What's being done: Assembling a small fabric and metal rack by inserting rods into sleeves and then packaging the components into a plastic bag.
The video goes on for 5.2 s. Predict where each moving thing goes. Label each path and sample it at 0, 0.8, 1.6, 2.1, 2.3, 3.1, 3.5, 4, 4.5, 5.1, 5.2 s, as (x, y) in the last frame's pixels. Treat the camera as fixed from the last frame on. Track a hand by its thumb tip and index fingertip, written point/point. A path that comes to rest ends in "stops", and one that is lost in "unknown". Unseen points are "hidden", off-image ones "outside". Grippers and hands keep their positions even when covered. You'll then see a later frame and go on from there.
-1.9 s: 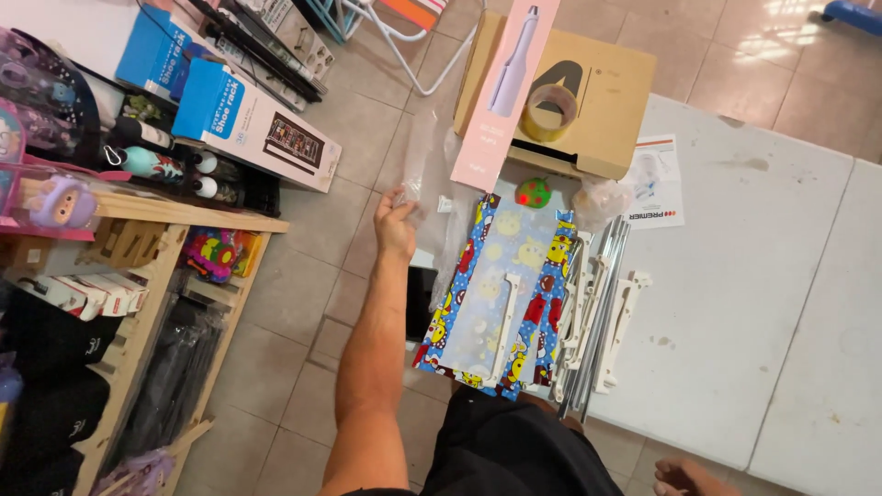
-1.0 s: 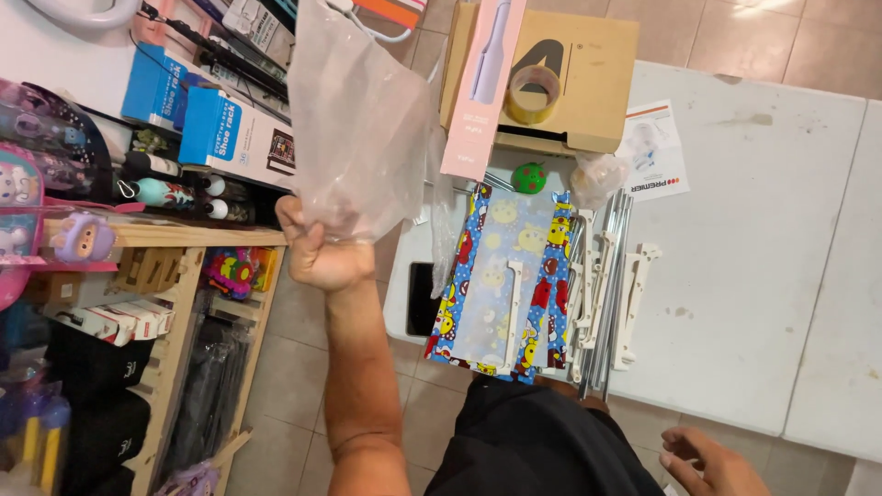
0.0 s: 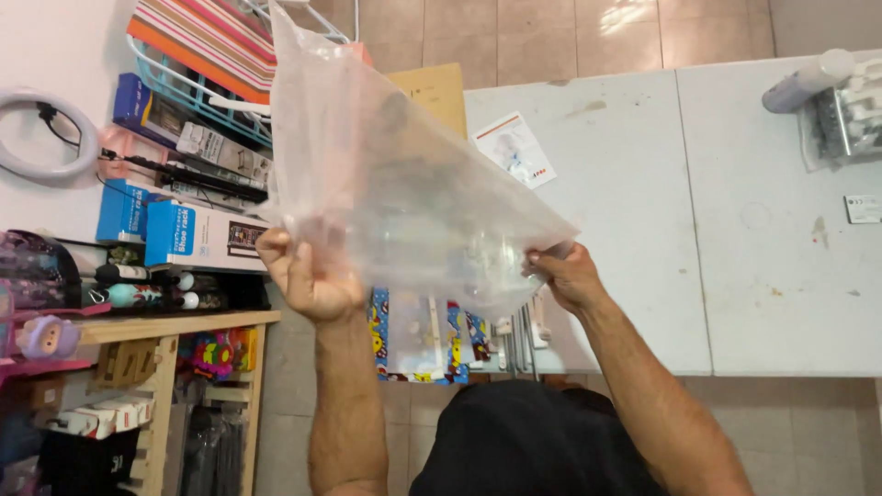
clear plastic bag: (400, 193) (641, 230) (541, 214) stops
stack of blue cartoon-print fabric sleeves: (425, 338) (425, 338) (425, 338) (425, 338) (413, 289) (426, 289) (432, 291) (438, 288) (451, 301) (513, 279) (486, 245)
single white plastic bracket: (436, 331) (436, 331) (429, 314) (496, 325) hidden hidden hidden hidden hidden hidden hidden
left hand: (300, 245)/(283, 243) (586, 241)/(570, 210) (432, 325)/(420, 323) (443, 316)/(434, 300) (392, 302)/(373, 279) (400, 288)/(384, 280) (410, 286)/(392, 283) (420, 290)/(413, 280) (399, 312)/(411, 291) (426, 324)/(424, 303) (434, 273)/(427, 253)
right hand: (527, 260)/(533, 245) (640, 310)/(644, 317) (515, 343)/(521, 346) (482, 303)/(494, 309) (488, 282)/(510, 270) (448, 349)/(454, 321) (448, 351)/(456, 323) (444, 351)/(453, 321) (457, 325)/(466, 307) (493, 337)/(491, 308) (514, 321)/(518, 299)

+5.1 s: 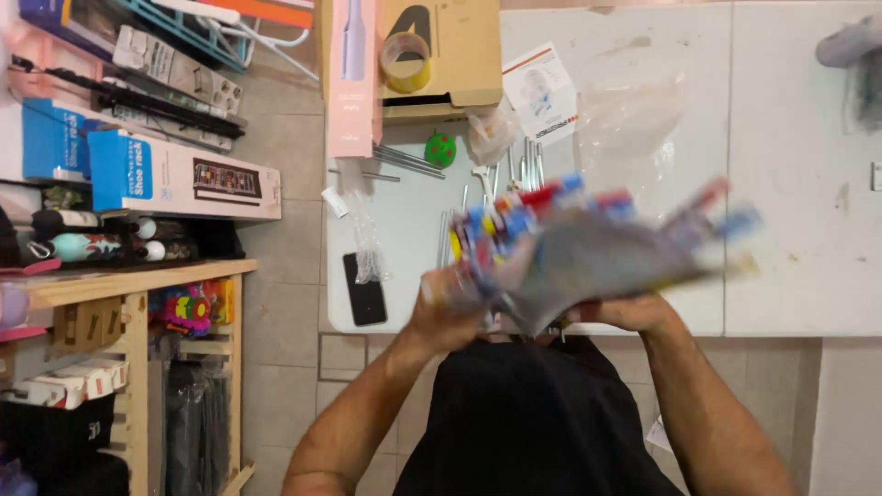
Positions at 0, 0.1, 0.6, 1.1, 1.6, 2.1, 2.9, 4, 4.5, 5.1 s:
stack of blue cartoon-print fabric sleeves: (586, 251) (548, 209) (633, 250) (744, 217) (726, 229) (707, 225) stops
bunch of white plastic brackets: (503, 179) (503, 179) (503, 179) (503, 179) (503, 179) (550, 246) (537, 242) (531, 239) (543, 245) (533, 232)
smaller bunch of white plastic brackets: hidden hidden hidden hidden hidden (510, 238) (506, 227) (512, 226) (492, 227) (509, 239)
left hand: (495, 302)/(496, 280) (508, 246)/(496, 220) (618, 290)/(609, 249) (741, 243)/(670, 199) (575, 338)/(559, 326) (530, 274)/(505, 254) (515, 275)/(500, 265) (525, 269)/(518, 272) (495, 266)/(488, 259) (512, 279)/(501, 272)
right hand: (565, 314)/(566, 284) (580, 295)/(582, 271) (682, 296)/(674, 271) (767, 254)/(773, 233) (737, 262)/(759, 244) (570, 276)/(590, 252) (547, 273)/(556, 260) (515, 264)/(529, 257) (532, 265)/(539, 252) (524, 259)/(539, 251)

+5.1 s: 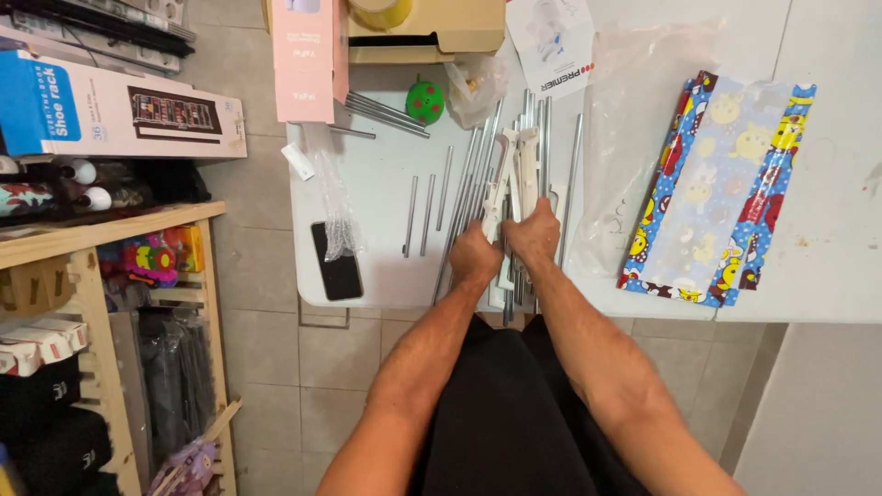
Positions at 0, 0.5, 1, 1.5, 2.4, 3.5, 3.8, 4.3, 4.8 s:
bundle of metal rods: (521, 207) (521, 207) (521, 207) (521, 207) (521, 207) (516, 187) stops
bunch of white plastic brackets: (524, 190) (567, 194) (575, 187) outside outside stops
smaller bunch of white plastic brackets: (496, 200) (492, 199) (497, 200) (508, 192) outside hidden hidden hidden hidden
left hand: (497, 246)/(485, 237) (491, 245)/(480, 237) (497, 248)/(481, 236) (505, 244)/(495, 232) outside (434, 201)/(404, 195) (461, 199)/(436, 191) (351, 115)/(354, 122) (396, 138)/(397, 117)
right hand: (511, 225)/(529, 216) (560, 233)/(576, 219) (556, 224)/(579, 209) (666, 34)/outside (682, 46)/(690, 16) (568, 196)/(575, 178) (549, 216)/(571, 188) (545, 225)/(568, 205) (541, 225)/(564, 209)

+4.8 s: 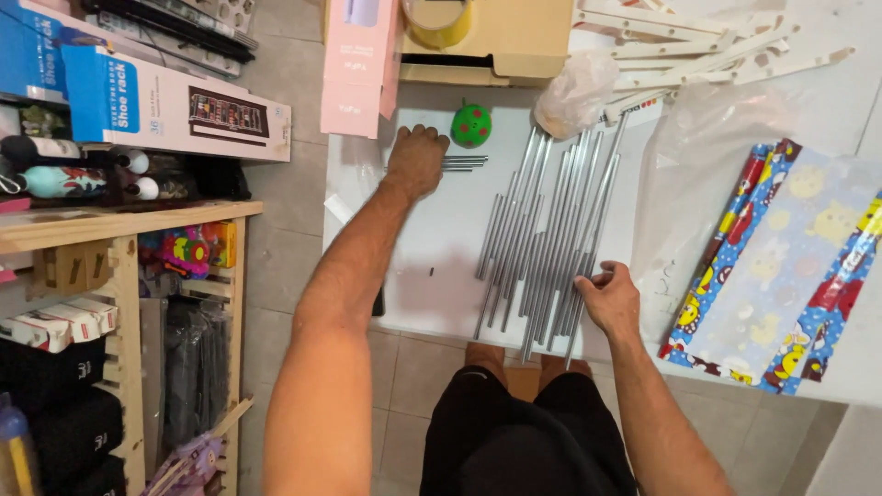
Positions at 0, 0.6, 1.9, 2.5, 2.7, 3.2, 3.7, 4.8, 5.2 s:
bundle of metal rods: (551, 237) (556, 232) (610, 214) (549, 244) (547, 246) (552, 232) (512, 216) (539, 138) (602, 202)
left hand: (436, 170)/(439, 150) (531, 247)/(513, 238) (589, 280)/(577, 256) (587, 260)/(577, 236) (577, 265)/(568, 234) (605, 257)/(591, 244) (594, 242)/(592, 204) (598, 238)/(593, 207) (645, 292)/(641, 263)
right hand: (578, 282)/(605, 268) (549, 268)/(570, 264) (561, 276)/(583, 257) (566, 248)/(565, 228) (565, 247)/(563, 227) (594, 234)/(566, 239) (538, 224)/(552, 200) (565, 249)/(579, 226) (612, 304)/(625, 284)

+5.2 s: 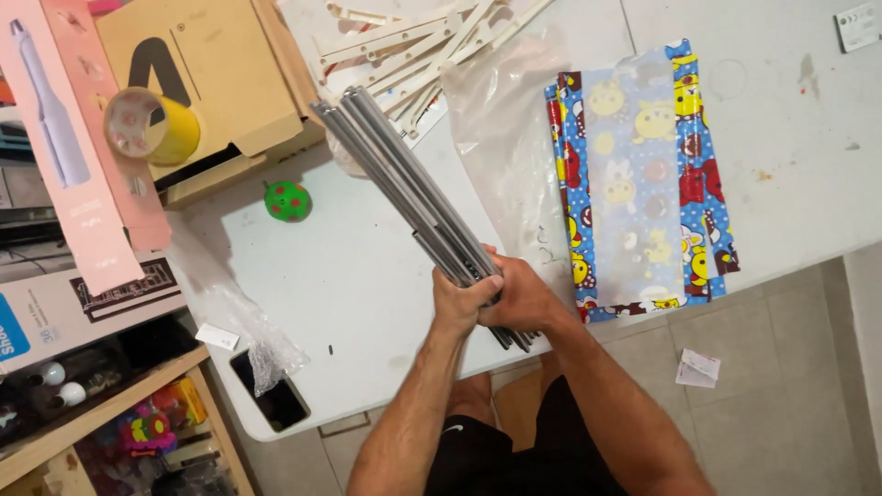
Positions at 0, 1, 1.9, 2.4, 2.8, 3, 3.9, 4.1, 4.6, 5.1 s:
stack of blue cartoon-print fabric sleeves: (638, 186) (638, 186) (621, 176) (623, 185) (636, 180) (639, 180) (649, 187) (653, 194) (655, 204) (696, 186)
bundle of metal rods: (420, 214) (648, 156) (667, 150) (666, 162) (667, 166) (673, 165) (665, 31) (660, 37) (664, 37) (755, 1)
left hand: (501, 280)/(488, 252) (645, 216)/(627, 189) (677, 215)/(642, 180) (640, 211)/(591, 214) (687, 216)/(652, 193) (702, 216)/(650, 185) (704, 229)/(653, 159) (712, 228)/(664, 159) (646, 167)/(643, 125) (730, 241)/(673, 193)
right hand: (465, 311)/(469, 285) (665, 237)/(682, 205) (669, 196)/(683, 179) (662, 199)/(698, 175) (655, 194)/(676, 192) (652, 193)/(670, 185) (640, 195)/(665, 157) (653, 202)/(667, 170) (660, 215)/(666, 189) (693, 189)/(718, 175)

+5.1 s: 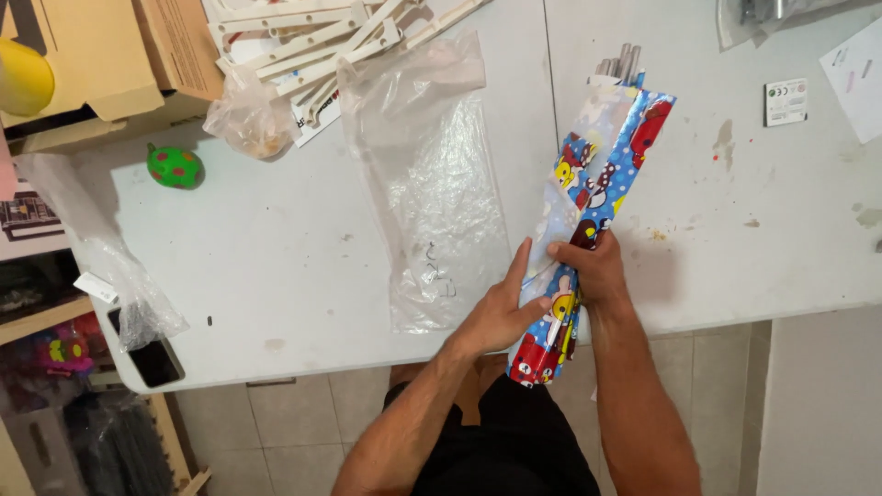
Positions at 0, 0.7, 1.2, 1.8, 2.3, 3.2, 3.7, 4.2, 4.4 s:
clear plastic bag: (425, 182) (439, 185) (456, 203) (519, 231) (529, 240) (527, 242) (523, 243) (466, 234) (452, 244)
stack of blue cartoon-print fabric sleeves: (586, 231) (612, 251) (727, 260) (855, 282) (864, 277) outside (881, 294) (749, 332) (677, 347)
bundle of metal rods: (622, 66) (605, 74) (617, 81) (665, 176) (687, 177) (742, 164) (708, 176) (581, 208) (522, 209)
left hand: (553, 305)/(528, 242) (438, 327)/(434, 324) (514, 315)/(501, 287) (615, 305)/(609, 310) (654, 325)/(632, 313) (632, 319)/(614, 315) (608, 317)/(590, 298) (477, 266)/(484, 270) (468, 316)/(476, 279)
right hand: (535, 245)/(564, 235) (574, 272)/(602, 248) (708, 310)/(709, 254) (867, 341)/(826, 261) outside/(838, 264) outside outside/(856, 276) (766, 409)/(737, 317) (693, 426)/(675, 333)

